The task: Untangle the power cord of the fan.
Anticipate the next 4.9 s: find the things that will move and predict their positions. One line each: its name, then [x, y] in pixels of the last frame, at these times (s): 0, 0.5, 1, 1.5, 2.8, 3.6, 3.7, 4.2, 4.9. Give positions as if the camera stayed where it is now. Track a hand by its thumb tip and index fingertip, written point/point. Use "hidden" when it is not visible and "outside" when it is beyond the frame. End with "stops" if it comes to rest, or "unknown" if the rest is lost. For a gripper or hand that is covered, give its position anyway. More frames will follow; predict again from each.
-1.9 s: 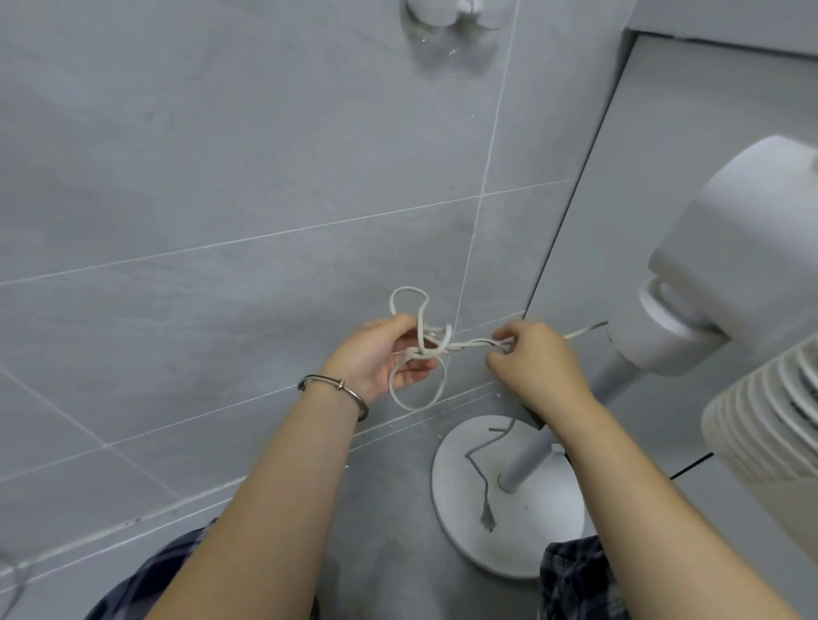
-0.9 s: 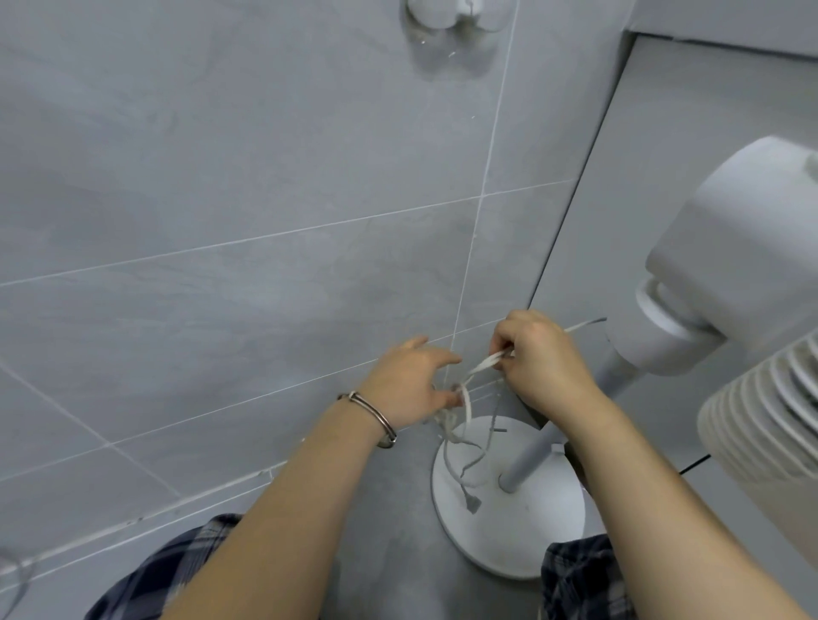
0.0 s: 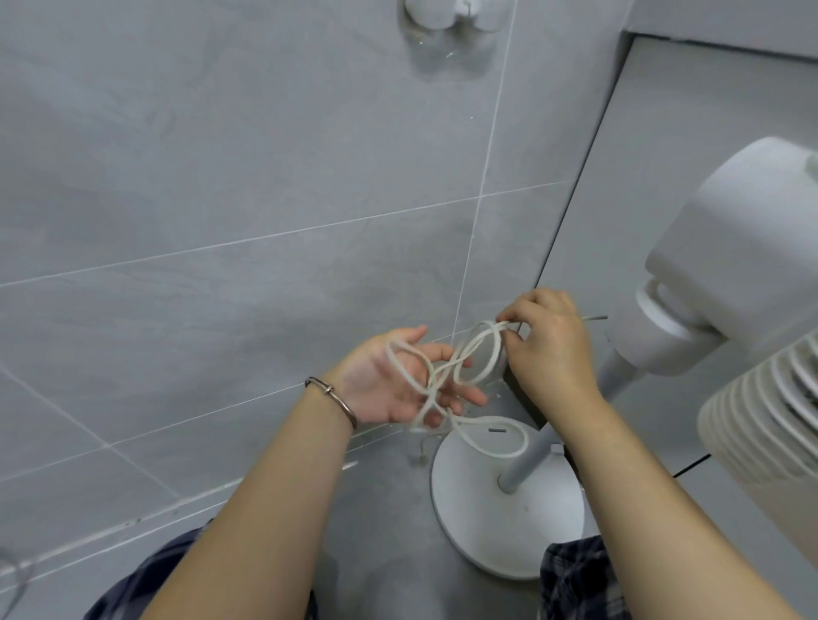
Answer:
white fan power cord: [441, 380] [440, 340] [434, 335] [441, 342] [439, 328] [455, 334] [441, 313] [452, 315] [440, 373]
left hand: [443, 329]/[474, 368] [442, 344]/[435, 354] [420, 346]/[423, 342] [417, 341]/[447, 330] [392, 319]/[405, 312] [430, 359]/[435, 355] [436, 379]/[445, 378] [435, 364]/[439, 378] [372, 293]/[384, 289]
right hand: [509, 329]/[502, 325] [512, 325]/[510, 327] [468, 348]/[470, 368] [474, 341]/[472, 348] [496, 320]/[485, 325] [521, 308]/[512, 321] [516, 298]/[503, 313] [522, 296]/[506, 304] [470, 348]/[467, 358]

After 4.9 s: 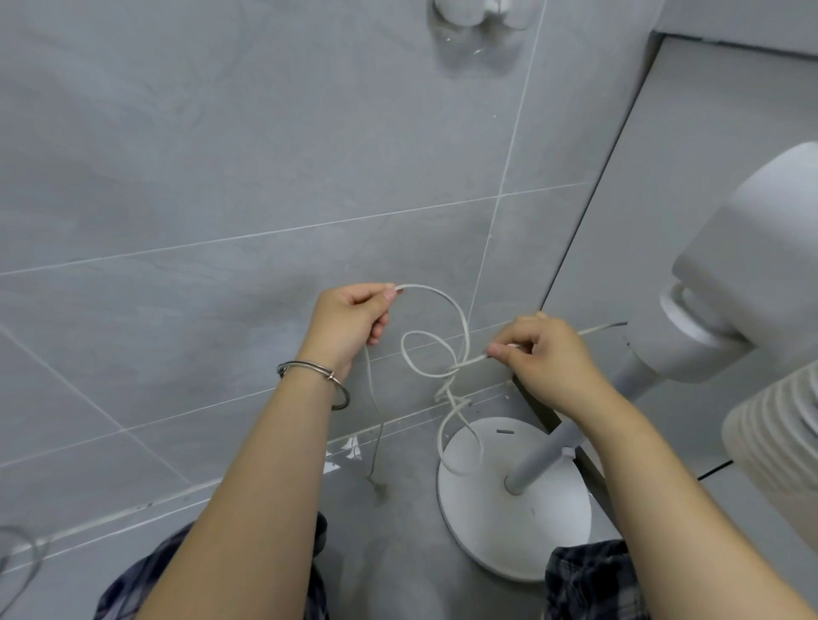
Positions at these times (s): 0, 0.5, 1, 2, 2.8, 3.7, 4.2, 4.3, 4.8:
white fan power cord: [455, 371] [479, 330] [455, 310] [469, 317] [446, 338] [496, 361] [457, 332] [441, 288] [413, 325]
left hand: [390, 288]/[402, 286] [439, 397]/[446, 406] [447, 340]/[466, 357] [434, 383]/[442, 388] [373, 316]/[389, 321] [460, 381]/[501, 345] [458, 369]/[466, 368] [427, 310]/[434, 327] [365, 288]/[382, 292]
right hand: [486, 347]/[484, 357] [538, 288]/[527, 297] [534, 309]/[527, 324] [550, 284]/[539, 297] [508, 326]/[513, 348] [525, 294]/[525, 315] [552, 298]/[544, 319] [547, 305]/[541, 325] [499, 383]/[488, 400]

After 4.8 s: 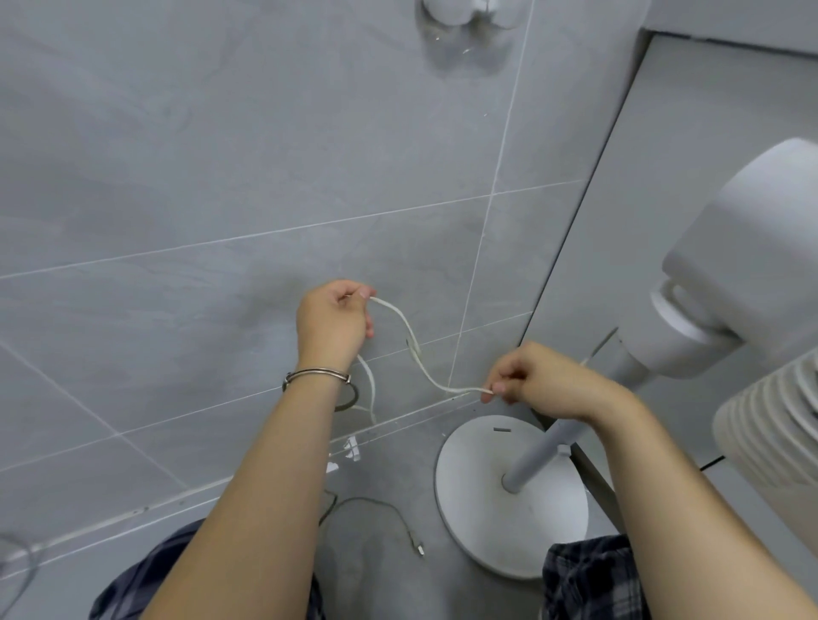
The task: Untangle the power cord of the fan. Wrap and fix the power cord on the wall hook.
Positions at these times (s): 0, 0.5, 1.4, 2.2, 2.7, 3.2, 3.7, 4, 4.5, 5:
white fan power cord: [406, 325] [419, 347] [428, 317] [450, 319] [418, 291] [448, 282] [436, 284] [430, 263] [450, 169] [473, 77]
left hand: [358, 289]/[375, 293] [384, 322]/[395, 337] [401, 301]/[396, 325] [443, 356]/[431, 284] [393, 298]/[415, 318] [426, 279]/[430, 318] [403, 286]/[416, 301] [403, 257]/[412, 274] [413, 166]/[413, 186] [450, 28]/[447, 60]
right hand: [493, 382]/[482, 399] [478, 396]/[469, 400] [476, 373]/[486, 395] [493, 313]/[491, 333] [497, 338]/[495, 357] [538, 285]/[536, 315] [498, 292]/[486, 268] [482, 271]/[470, 268] [569, 161]/[547, 178] [506, 130]/[531, 145]

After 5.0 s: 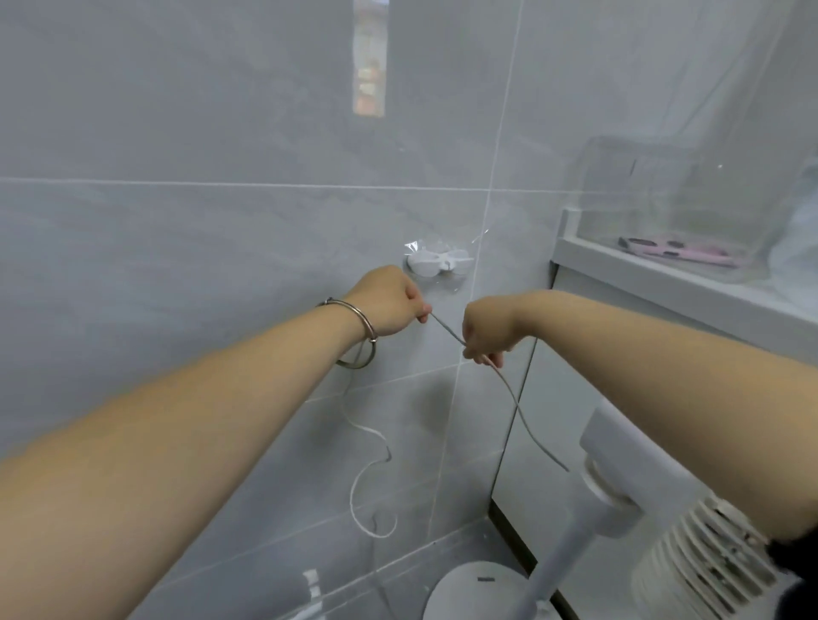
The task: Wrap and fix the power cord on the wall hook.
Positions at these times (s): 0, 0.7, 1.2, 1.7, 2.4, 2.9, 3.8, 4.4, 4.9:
white fan power cord: [442, 323] [442, 292] [447, 254] [443, 253] [428, 261] [429, 289] [472, 302] [488, 248] [493, 251]
left hand: [427, 301]/[425, 316] [423, 275]/[414, 289] [425, 253]/[421, 264] [394, 249]/[397, 250] [393, 284]/[393, 284] [424, 303]/[419, 309] [459, 295]/[471, 295] [447, 288]/[456, 290] [469, 294]/[475, 280]
right hand: [466, 350]/[483, 364] [480, 312]/[492, 319] [474, 262]/[488, 275] [488, 260]/[495, 266] [470, 283]/[472, 291] [466, 297]/[465, 310] [491, 322]/[474, 333] [512, 239]/[516, 244] [492, 207]/[483, 214]

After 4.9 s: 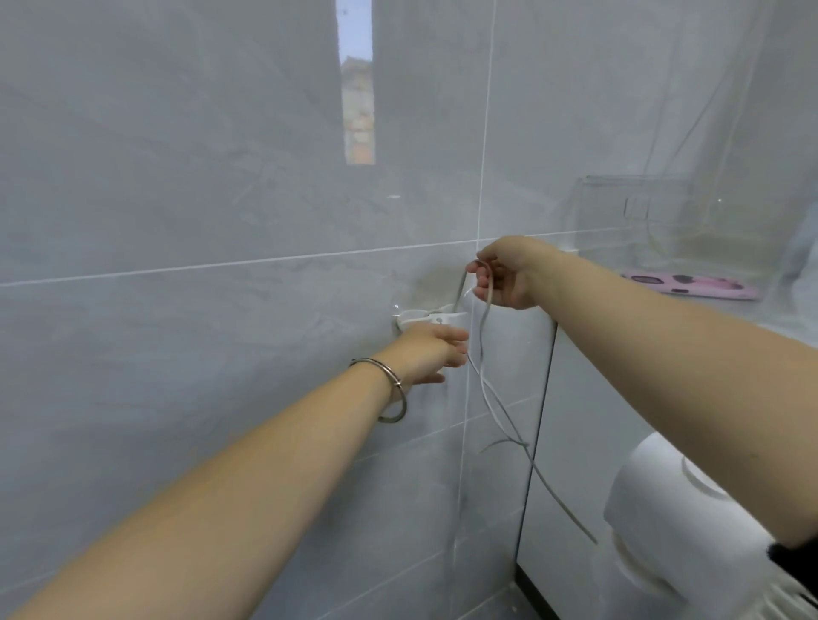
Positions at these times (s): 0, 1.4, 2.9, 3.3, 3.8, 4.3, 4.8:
white fan power cord: [486, 307] [436, 397] [387, 451] [398, 429] [430, 350] [410, 297] [386, 329]
left hand: [464, 357]/[470, 338] [402, 399]/[398, 404] [265, 428]/[269, 427] [322, 457]/[323, 456] [435, 368]/[446, 357] [380, 310]/[381, 322] [346, 343]/[354, 339]
right hand: [480, 260]/[471, 270] [470, 413]/[473, 426] [423, 397]/[415, 414] [451, 346]/[445, 352] [448, 320]/[422, 321] [462, 320]/[450, 299] [456, 342]/[432, 304]

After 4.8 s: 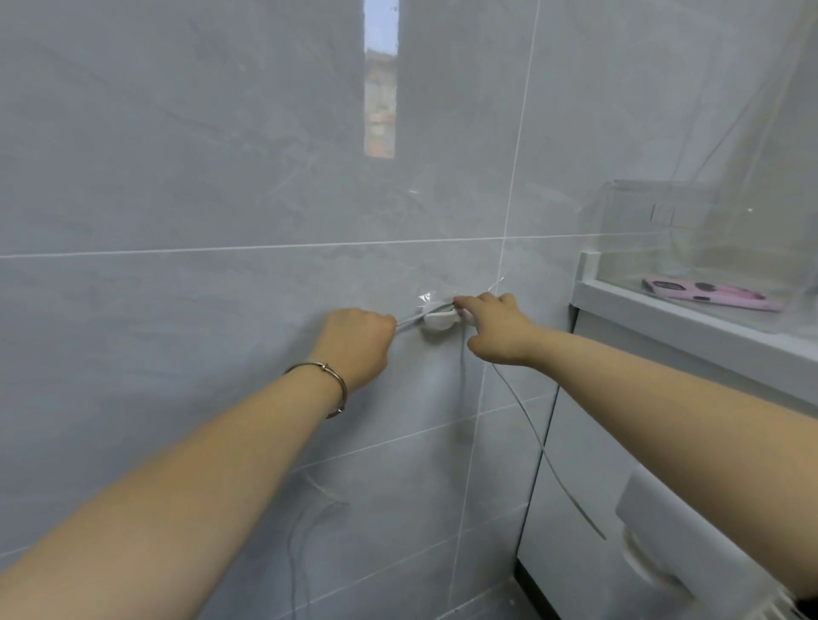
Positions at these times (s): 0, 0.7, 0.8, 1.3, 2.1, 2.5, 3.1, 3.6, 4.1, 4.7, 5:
white fan power cord: [412, 320] [447, 345] [448, 347] [453, 342] [490, 351] [494, 360] [501, 318] [501, 286] [499, 281] [520, 285] [505, 309]
left hand: [373, 330]/[379, 327] [446, 372]/[441, 375] [449, 372]/[445, 384] [460, 359]/[464, 371] [480, 350]/[479, 352] [477, 340]/[475, 334] [462, 344]/[466, 332] [437, 335]/[450, 330] [418, 316]/[435, 318] [521, 364]/[531, 344] [511, 310]/[514, 332]
right hand: [478, 335]/[456, 298] [485, 323]/[447, 303] [485, 323]/[447, 302] [548, 314]/[540, 310] [521, 350]/[506, 373] [519, 385]/[499, 381] [517, 324]/[517, 333] [517, 268]/[530, 284] [526, 261]/[514, 273] [506, 266]/[505, 273] [500, 272]/[504, 279]

